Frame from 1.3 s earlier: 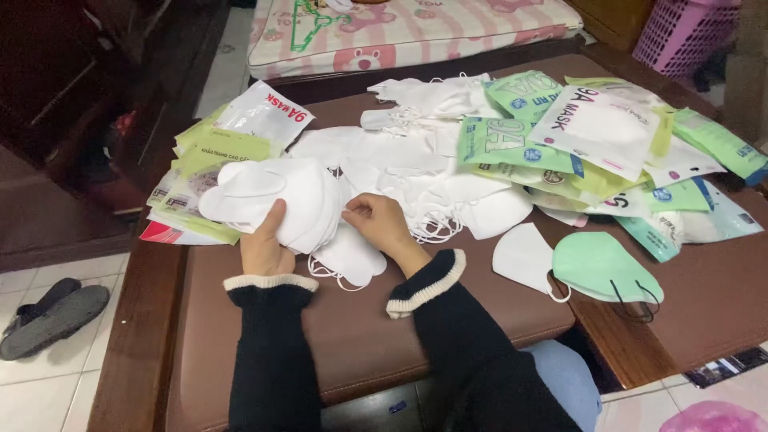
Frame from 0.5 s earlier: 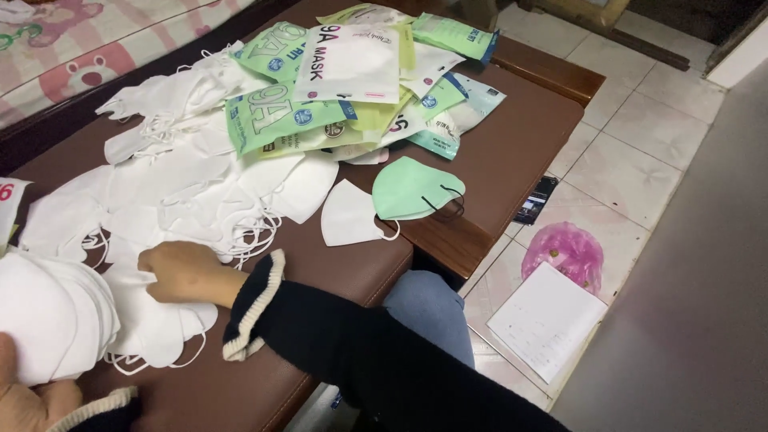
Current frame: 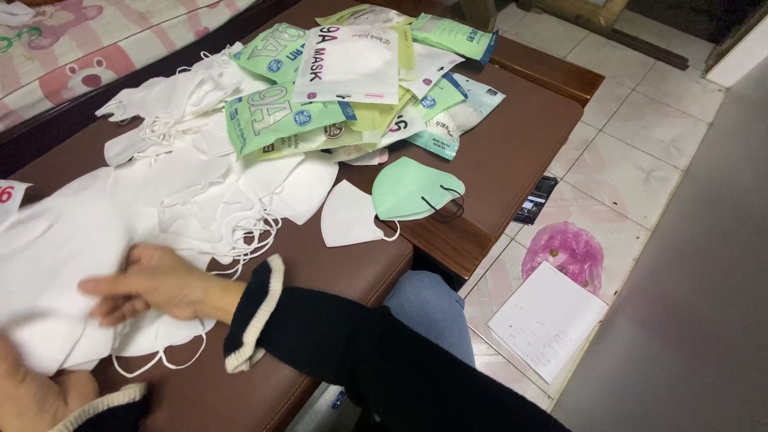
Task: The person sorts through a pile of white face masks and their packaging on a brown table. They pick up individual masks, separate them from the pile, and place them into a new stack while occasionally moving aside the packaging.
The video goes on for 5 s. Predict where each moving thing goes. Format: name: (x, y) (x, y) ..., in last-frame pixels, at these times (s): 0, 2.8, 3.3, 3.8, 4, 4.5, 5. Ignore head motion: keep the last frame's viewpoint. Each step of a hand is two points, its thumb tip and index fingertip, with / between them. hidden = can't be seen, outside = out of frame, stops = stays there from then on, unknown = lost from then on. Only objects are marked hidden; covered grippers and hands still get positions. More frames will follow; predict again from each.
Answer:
stack of white face masks: (54, 288) (62, 320) (30, 312) (121, 239) (127, 239) (131, 231) (132, 230)
right hand: (83, 291)/(87, 284) (120, 332)/(81, 270) (98, 294)/(123, 272) (127, 237)/(154, 212) (132, 237)/(158, 213) (137, 232)/(163, 209) (139, 232)/(164, 210)

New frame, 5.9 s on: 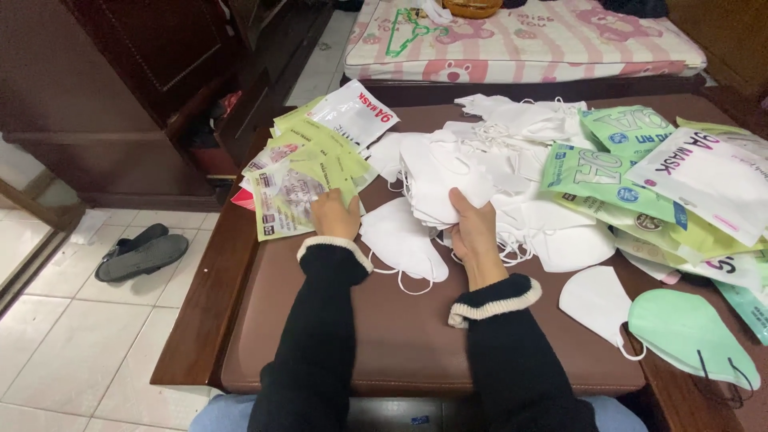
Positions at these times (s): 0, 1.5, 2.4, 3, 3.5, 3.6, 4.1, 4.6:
stack of white face masks: (444, 180) (409, 204) (397, 217) (411, 231) (401, 210) (401, 213) (413, 220) (387, 210)
yellow-green plastic mask pouch: (300, 194) (321, 202) (344, 193) (351, 182) (323, 191) (321, 191) (345, 183) (377, 189)
left hand: (356, 198)/(338, 192) (354, 203)/(350, 191) (358, 194)/(357, 196) (377, 201)/(387, 185) (359, 194)/(360, 180) (359, 194)/(360, 180) (376, 194)/(383, 178) (413, 208)/(426, 197)
right hand: (452, 184)/(469, 180) (427, 203)/(433, 191) (428, 213)/(424, 188) (420, 226)/(421, 210) (425, 215)/(427, 188) (420, 215)/(420, 190) (418, 217)/(421, 198) (419, 208)/(429, 187)

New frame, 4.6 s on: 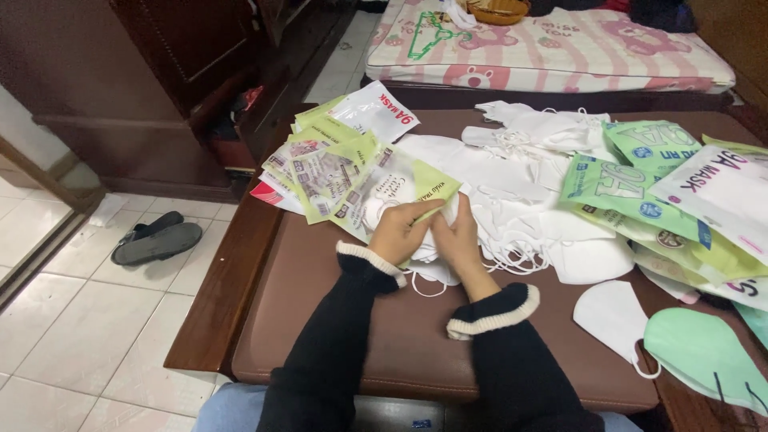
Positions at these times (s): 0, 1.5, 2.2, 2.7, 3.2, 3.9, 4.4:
yellow-green plastic mask pouch: (394, 192) (395, 176) (633, 147) (683, 165) stops
left hand: (429, 213)/(442, 202) (413, 197)/(397, 176) (440, 232)/(434, 206) (464, 255)/(467, 246) (479, 282)/(480, 278) (492, 283)/(491, 287) (553, 356)/(544, 359)
right hand: (435, 213)/(446, 192) (497, 188)/(450, 189) (624, 171)/(625, 178) outside unknown

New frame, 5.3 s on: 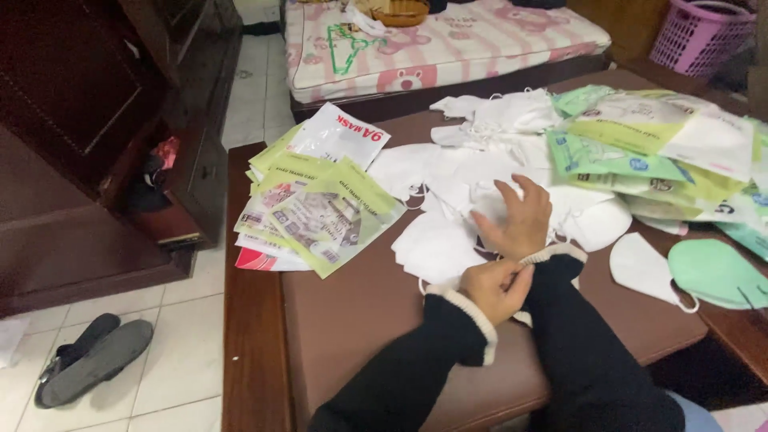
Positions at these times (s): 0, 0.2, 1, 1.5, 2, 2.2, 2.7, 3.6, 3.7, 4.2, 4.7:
stack of white face masks: hidden hidden hidden hidden (450, 175) (441, 203) (398, 225) (446, 243) (439, 243) (416, 233) (433, 237)
left hand: (534, 270)/(523, 271) (520, 282)/(511, 287) (518, 291)/(515, 302) (517, 284)/(511, 300) (399, 230)/(397, 234) (413, 214)/(380, 217) (387, 231)/(351, 217) (419, 225)/(421, 228) (412, 233)/(411, 228) (387, 236)/(391, 223) (412, 238)/(406, 231)
right hand: (475, 211)/(495, 184) (458, 224)/(481, 175) (446, 238)/(435, 210) (450, 214)/(449, 196) (485, 173)/(477, 167) (472, 181)/(462, 174) (467, 201)/(471, 186) (465, 219)/(465, 213) (471, 210)/(471, 205) (497, 193)/(501, 180) (466, 214)/(469, 203)

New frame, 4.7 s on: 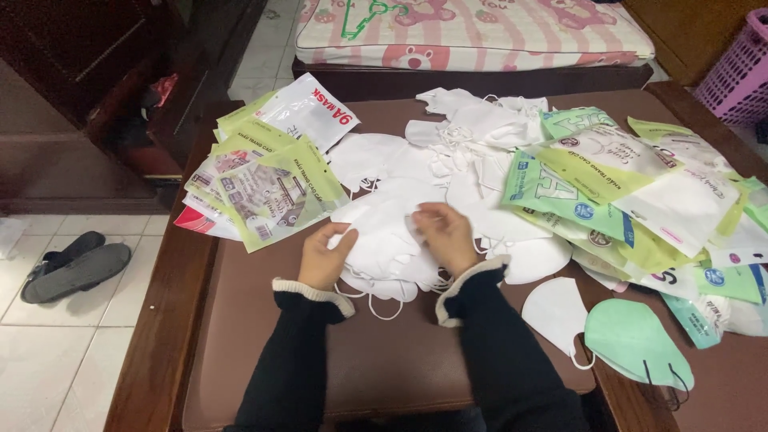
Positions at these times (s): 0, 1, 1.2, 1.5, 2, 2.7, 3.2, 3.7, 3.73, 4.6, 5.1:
stack of white face masks: (374, 234) (382, 236) (379, 237) (347, 221) (358, 226) (338, 217) (375, 233) (345, 226) stops
left hand: (354, 232)/(351, 224) (358, 231)/(361, 227) (353, 234)/(354, 226) (316, 224)/(316, 206) (334, 225)/(340, 221) (311, 223)/(310, 211) (338, 233)/(344, 226) (324, 220)/(322, 221) (324, 219)/(321, 220) (326, 220)/(323, 221) (328, 221)/(327, 224)
right hand: (412, 219)/(420, 209) (429, 209)/(430, 205) (423, 213)/(424, 207) (421, 236)/(431, 218) (441, 204)/(449, 191) (418, 239)/(427, 223) (411, 227)/(414, 215) (422, 237)/(439, 214) (425, 236)/(439, 215) (423, 239)/(435, 212) (454, 203)/(456, 204)

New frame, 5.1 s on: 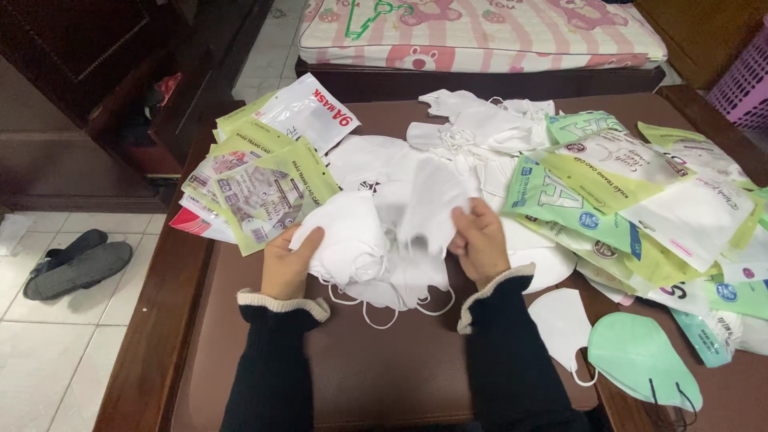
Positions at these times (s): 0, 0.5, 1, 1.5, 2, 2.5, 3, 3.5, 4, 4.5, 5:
stack of white face masks: (343, 238) (371, 247) (327, 233) (372, 247) (311, 222) (315, 224) (374, 247) (306, 223) (311, 226) (360, 246) (377, 242)
left hand: (325, 226)/(324, 229) (357, 246)/(352, 244) (304, 222)/(304, 218) (340, 240)/(341, 244) (283, 216)/(285, 210) (286, 215)/(285, 208) (343, 236)/(344, 238) (277, 217)/(282, 205) (281, 221)/(284, 207) (339, 234)/(340, 224) (351, 232)/(349, 228)
right hand: (455, 209)/(457, 210) (401, 241)/(403, 238) (434, 236)/(440, 228) (410, 225)/(409, 221) (407, 255)/(423, 229) (406, 257)/(415, 236) (417, 225)/(417, 222) (413, 227)/(416, 219) (390, 225)/(402, 206) (465, 212)/(469, 208) (415, 236)/(419, 240)

